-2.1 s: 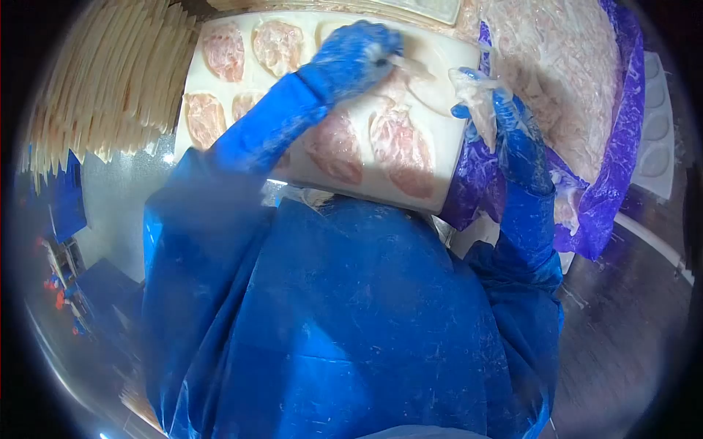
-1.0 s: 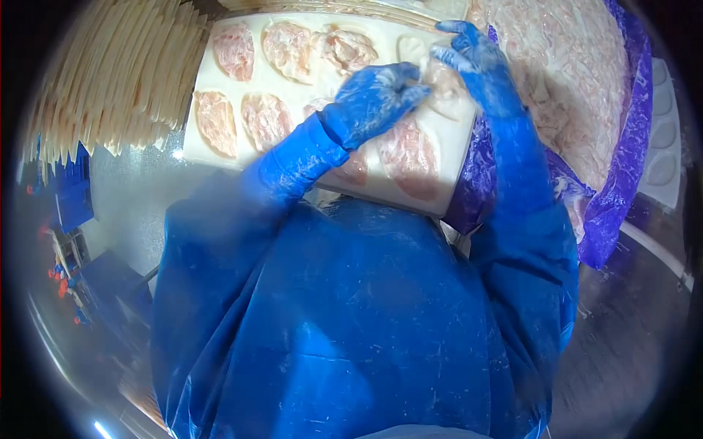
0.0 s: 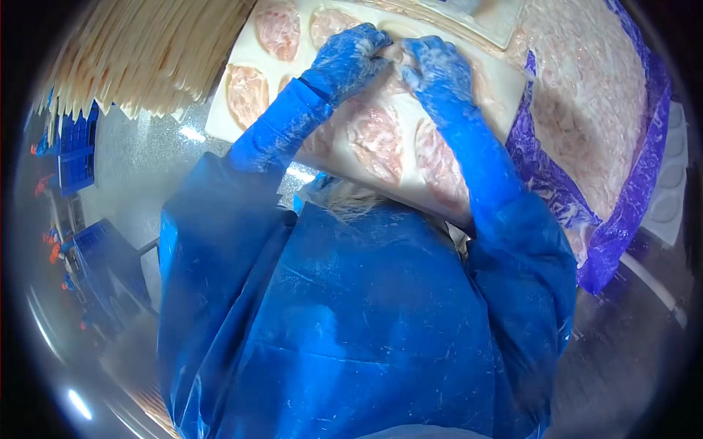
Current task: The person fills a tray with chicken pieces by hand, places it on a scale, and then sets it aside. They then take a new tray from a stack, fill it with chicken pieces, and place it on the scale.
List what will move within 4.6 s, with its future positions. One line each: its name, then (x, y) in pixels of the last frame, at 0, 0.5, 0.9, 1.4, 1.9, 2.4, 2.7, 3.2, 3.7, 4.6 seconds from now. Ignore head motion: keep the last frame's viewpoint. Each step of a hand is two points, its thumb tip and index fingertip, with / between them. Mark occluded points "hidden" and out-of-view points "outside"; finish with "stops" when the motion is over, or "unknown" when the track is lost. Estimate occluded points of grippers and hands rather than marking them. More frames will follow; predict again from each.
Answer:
raw chicken piece: (393, 55) (428, 30) (416, 84) (390, 39) (399, 47) stops
left hand: (385, 61)/(385, 40) (383, 12)/(400, 11) (404, 72)/(412, 63) (420, 83)/(421, 72) (456, 135)/(457, 85) (415, 51)/(414, 17) (408, 94)/(414, 52) (387, 89)/(397, 77) (400, 94)/(411, 81) (441, 78)/(443, 34)
right hand: (410, 62)/(412, 45) (470, 92)/(466, 67) (432, 105)/(433, 86) (428, 114)/(430, 106) (562, 140)/(565, 133) (502, 94)/(498, 82) (489, 104)/(488, 76) (482, 153)/(488, 116) (494, 150)/(502, 117) (441, 84)/(457, 45)

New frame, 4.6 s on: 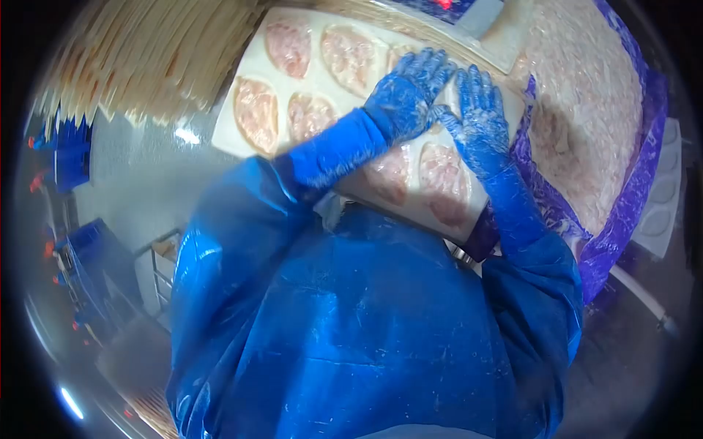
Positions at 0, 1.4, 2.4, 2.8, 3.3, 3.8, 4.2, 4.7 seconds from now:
small chicken scrap: hidden hidden hidden hidden hidden outside (366, 21) (357, 86)
left hand: (447, 104)/(451, 61) (392, 131)/(408, 100) (380, 55)/(369, 15) (380, 57)/(371, 17) (415, 42)/(428, 18) outside outside (335, 89)/(346, 67)
right hand: (446, 108)/(463, 71) (414, 104)/(429, 62) (505, 68)/(499, 46) (483, 157)/(512, 129) (464, 136)/(486, 104) (484, 137)/(496, 116) (399, 49)/(398, 36) (375, 94)/(379, 91)

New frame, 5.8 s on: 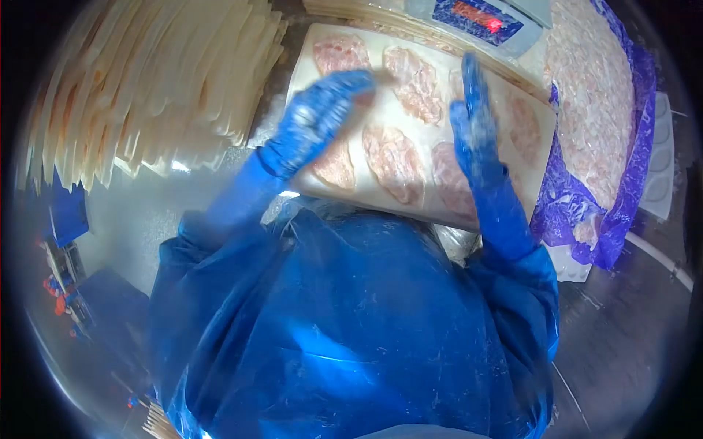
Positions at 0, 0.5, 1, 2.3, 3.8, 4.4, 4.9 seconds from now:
white plastic mold tray with oval cavities: (433, 132) (433, 132) (433, 132) (464, 140) (585, 41) hidden hidden
left hand: (356, 103)/(373, 86) (276, 113)/(283, 90) (402, 148)/(413, 105) (277, 158)/(271, 138) unknown
right hand: (430, 106)/(446, 64) (383, 71)/(386, 33) (428, 245)/(426, 206) (602, 116)/(578, 111) (624, 110)/(610, 94) unknown

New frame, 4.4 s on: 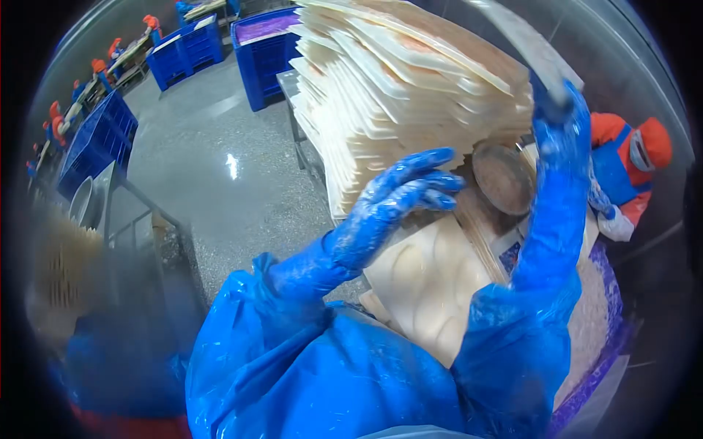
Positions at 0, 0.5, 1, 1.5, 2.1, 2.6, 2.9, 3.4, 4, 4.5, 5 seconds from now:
handful of raw chicken pieces: hidden hidden (517, 378) (556, 361) (465, 323) (460, 320) stops
raw chicken piece: hidden hidden hidden hidden hidden (480, 331) (510, 332) (497, 348) stops
left hand: (428, 189)/(449, 156) (466, 282)/(476, 277) (517, 374)/(529, 372) (560, 365)/(567, 360) (460, 318)/(461, 315) (476, 330)/(487, 325) (502, 363)/(513, 356) (499, 333)/(509, 335) (511, 335)/(514, 325) (476, 360)/(497, 347) (480, 362)/(497, 345)
right hand: (568, 88)/(558, 74) (535, 280)/(516, 269) (508, 382)/(530, 373) (531, 359)/(544, 350) (461, 347)/(461, 341) (478, 344)/(484, 338) (514, 357)/(520, 347) (487, 372)/(498, 359) (478, 365)/(494, 355) (475, 372)/(498, 359) (473, 374)/(497, 359)

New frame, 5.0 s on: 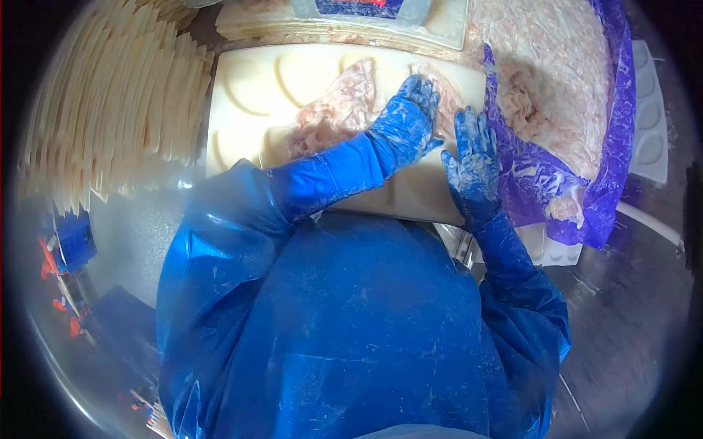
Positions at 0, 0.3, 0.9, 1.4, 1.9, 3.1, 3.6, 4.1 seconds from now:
raw chicken piece: hidden hidden (291, 75) (217, 95) (232, 110) (225, 85) stops
raw chicken piece: hidden hidden hidden hidden hidden (329, 108) (283, 69) (287, 78)
left hand: (436, 134)/(437, 95) (337, 67)/(340, 54) (294, 65)/(304, 59) (226, 90)/(236, 72) (248, 68)/(233, 43) (334, 113)/(330, 103) (278, 81)/(286, 70) (282, 90)/(300, 71)
right hand: (441, 156)/(453, 114) (425, 121)/(433, 75) (322, 69)/(326, 58) (255, 98)/(248, 91) (260, 111)/(252, 111) (357, 109)/(355, 102) (313, 76)/(305, 71) (333, 92)/(318, 74)

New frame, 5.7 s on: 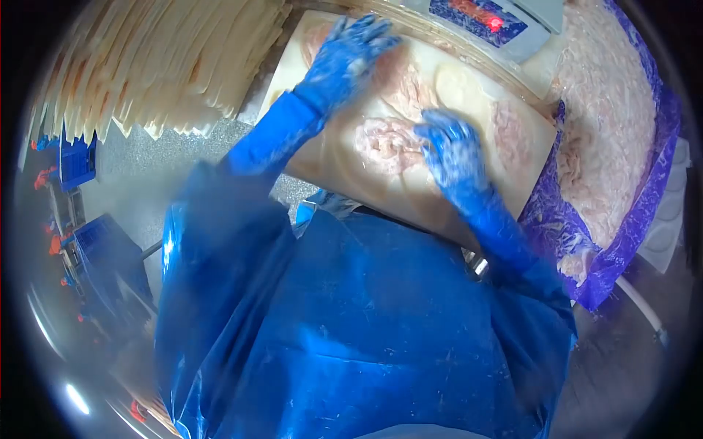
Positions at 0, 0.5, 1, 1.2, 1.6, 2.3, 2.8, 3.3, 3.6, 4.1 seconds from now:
handful of raw chicken pieces: (390, 145) (390, 145) (390, 145) (390, 145) (390, 145) (388, 171) (403, 171) (395, 173) (411, 186) (411, 186)
raw chicken piece: hidden hidden hidden hidden hidden hidden hidden (401, 159) (447, 140) (462, 108)
left hand: (371, 54)/(397, 36) (411, 84)/(430, 50) (365, 119)/(380, 80) (307, 107)/(306, 70) (387, 147)/(387, 92) (381, 162)/(389, 141) (366, 164)/(372, 151) (380, 168)/(400, 136) (438, 132)/(437, 111) (434, 104)/(441, 95)
right hand: (433, 138)/(427, 119) (400, 179)/(399, 139) (368, 100)/(379, 48) (356, 71)/(364, 27) (403, 127)/(403, 85) (402, 162)/(399, 147) (457, 161)/(460, 160) (408, 158)/(402, 153) (466, 156)/(466, 128) (501, 101)/(503, 86)

